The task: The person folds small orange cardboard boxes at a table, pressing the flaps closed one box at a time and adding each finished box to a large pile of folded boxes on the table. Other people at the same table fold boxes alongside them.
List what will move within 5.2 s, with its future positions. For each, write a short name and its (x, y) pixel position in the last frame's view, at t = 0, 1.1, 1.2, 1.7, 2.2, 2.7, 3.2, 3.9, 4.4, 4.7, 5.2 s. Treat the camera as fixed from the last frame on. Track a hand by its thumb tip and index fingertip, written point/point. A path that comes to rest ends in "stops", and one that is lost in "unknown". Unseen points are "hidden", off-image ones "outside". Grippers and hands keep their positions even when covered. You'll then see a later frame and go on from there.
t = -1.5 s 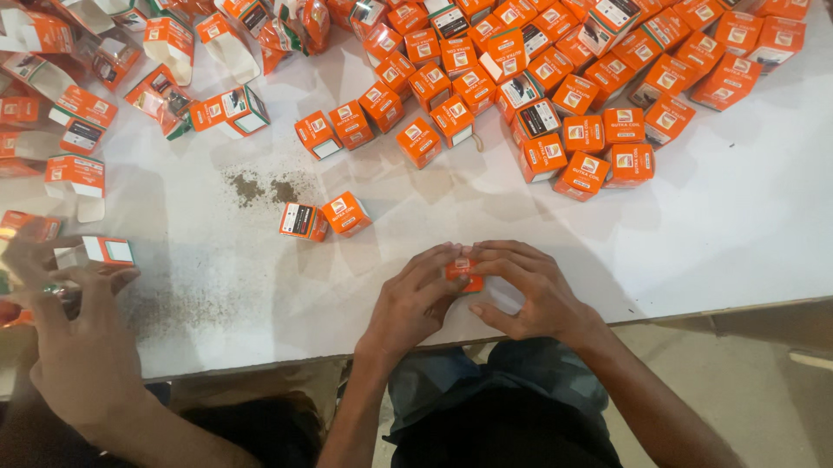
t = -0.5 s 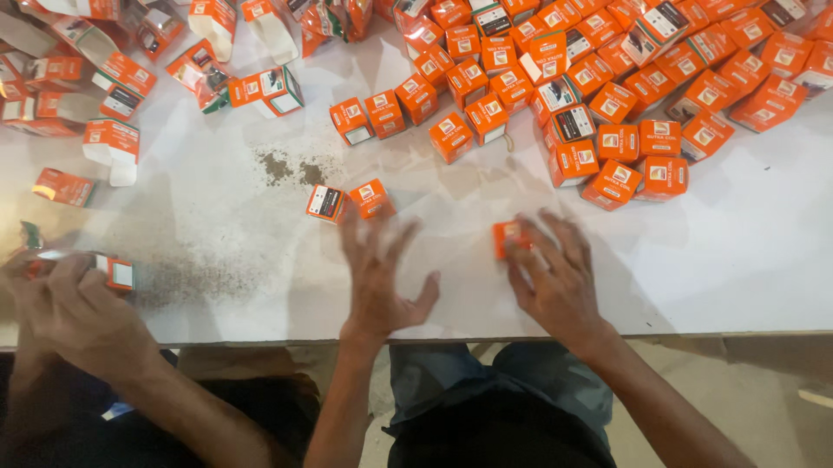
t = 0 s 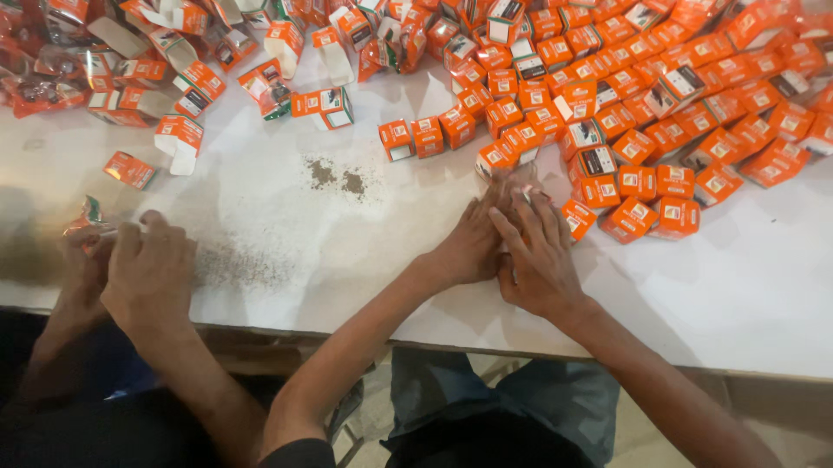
small orange cardboard box: (577, 220) (616, 225) stops
small orange cardboard box: (521, 198) hidden hidden hidden hidden (564, 217) stops
small orange cardboard box: (321, 105) (322, 108) (334, 104) (449, 220) (462, 280) (490, 279) (492, 285) (505, 287) (508, 285) (509, 292) (502, 281)
orange plastic packet with a part inside: hidden (393, 36) (386, 35) (534, 231) (563, 235) (519, 260) (525, 273) (520, 279) (513, 272) (508, 294) (501, 280)
left hand: (506, 257)/(507, 182) (341, 105)/(299, 84) (332, 106)/(310, 87) (446, 225)/(432, 230) (488, 293)/(486, 243) (507, 298)/(497, 242) (509, 310)/(492, 245) (508, 314)/(495, 268) (509, 310)/(495, 268) (512, 311)/(502, 267) (500, 307)/(493, 259)
right hand: (503, 259)/(496, 213) (365, 22)/(397, 18) (368, 16)/outside (535, 231)/(526, 210) (569, 241)/(574, 209) (519, 271)/(525, 250) (547, 294)/(526, 259) (534, 312)/(526, 277) (524, 288)/(513, 264) (509, 293)/(518, 281) (496, 313)/(505, 270)

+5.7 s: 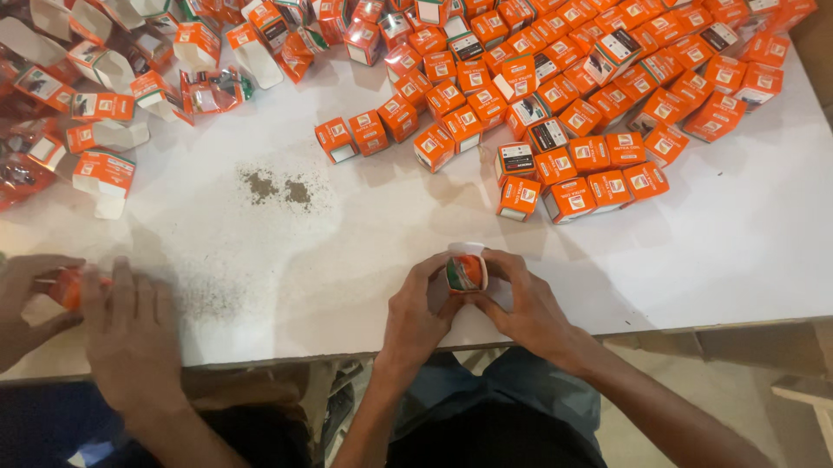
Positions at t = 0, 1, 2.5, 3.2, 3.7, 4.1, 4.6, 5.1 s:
small orange cardboard box: (569, 199) (569, 199) (573, 198) (594, 111) stops
small orange cardboard box: (518, 198) (518, 198) (522, 185) (516, 124) (525, 108) hidden hidden hidden
small orange cardboard box: (466, 272) (467, 279) (521, 220) (536, 151) (550, 127) (562, 72) (561, 79) hidden
pile of folded orange boxes: (586, 78) (586, 78) (584, 82) (585, 56) (587, 43) (591, 27) (573, 23) (573, 23)
row of three orange boxes: (368, 131) (368, 131) (368, 131) (368, 131) (368, 131) (368, 131) (410, 109) (506, 93)
left hand: (464, 295)/(444, 253) (460, 292)/(454, 279) (504, 241)/(443, 134) (533, 184)/(457, 98) (565, 151)/(479, 76) (574, 102)/(491, 21) (452, 118)/(364, 49) (303, 58)/outside
right hand: (467, 299)/(478, 249) (480, 294)/(491, 291) (539, 236)/(607, 153) (586, 176)/(652, 84) (601, 125)/(702, 17) (634, 63)/outside (524, 187)/(541, 133) (444, 213)/(430, 170)

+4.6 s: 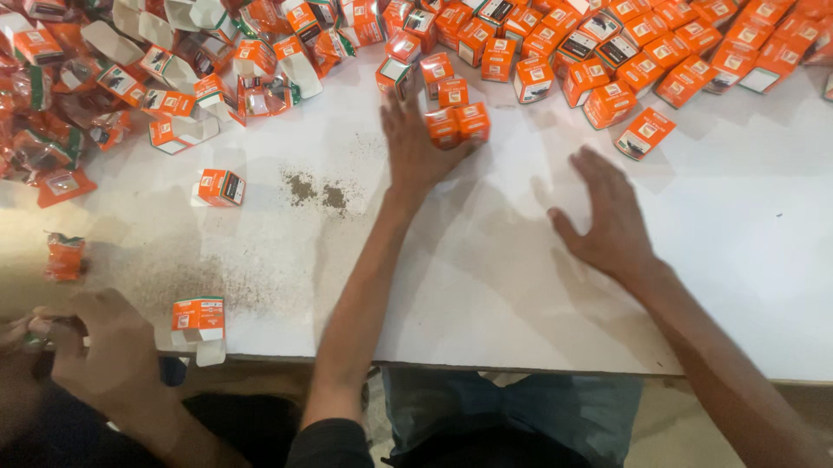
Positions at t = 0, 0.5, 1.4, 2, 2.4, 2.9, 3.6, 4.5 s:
row of three orange boxes: (449, 126) (550, 116) stops
small orange cardboard box: hidden hidden (411, 171) (631, 309) (678, 262) (511, 302) (525, 291) (514, 289)
orange plastic packet with a part inside: (265, 97) (265, 97) (415, 214) (568, 345) (541, 351) (587, 304) (546, 300) (508, 297)
orange plastic packet with a part inside: hidden hidden (444, 155) (554, 203) stops
left hand: (491, 137)/(409, 65) (350, 71)/(303, 3) (403, 221)/(403, 185) (542, 312)/(539, 246) (651, 262)/(681, 242) (527, 315)/(511, 278) (525, 317)/(523, 267) (518, 319)/(518, 271)
right hand: (560, 212)/(583, 158) (474, 232)/(464, 188) (419, 222)/(390, 166) (549, 344)/(556, 320) (544, 346)/(552, 338) (590, 312)/(577, 305) (541, 317)/(551, 286) (514, 316)/(514, 299)

